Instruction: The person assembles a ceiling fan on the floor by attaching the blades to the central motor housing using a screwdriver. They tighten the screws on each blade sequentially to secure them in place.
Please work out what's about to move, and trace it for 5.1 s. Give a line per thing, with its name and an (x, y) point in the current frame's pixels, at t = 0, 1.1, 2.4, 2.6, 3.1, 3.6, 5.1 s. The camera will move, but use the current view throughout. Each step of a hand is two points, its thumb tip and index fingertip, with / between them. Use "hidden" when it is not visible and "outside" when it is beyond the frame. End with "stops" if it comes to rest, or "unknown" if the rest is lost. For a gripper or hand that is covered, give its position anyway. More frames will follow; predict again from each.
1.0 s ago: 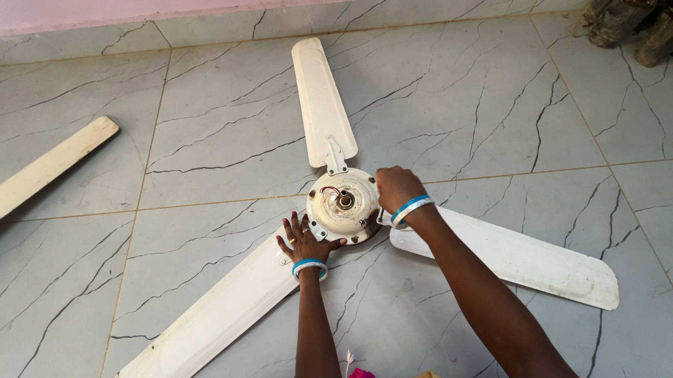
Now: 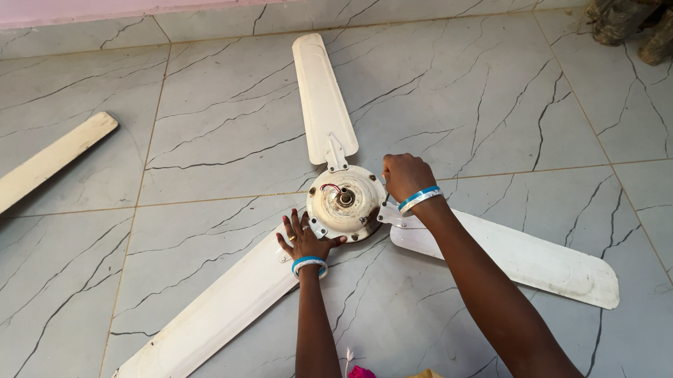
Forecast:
blue-handled screwdriver: (387, 193) (387, 195) (385, 194) (387, 189) (385, 169) stops
right hand: (386, 175)/(388, 177) (392, 178)/(394, 166) (382, 182)/(385, 167) (381, 174)/(388, 168) (384, 160)/(388, 160) (384, 162)/(387, 163) (393, 166)/(385, 161)

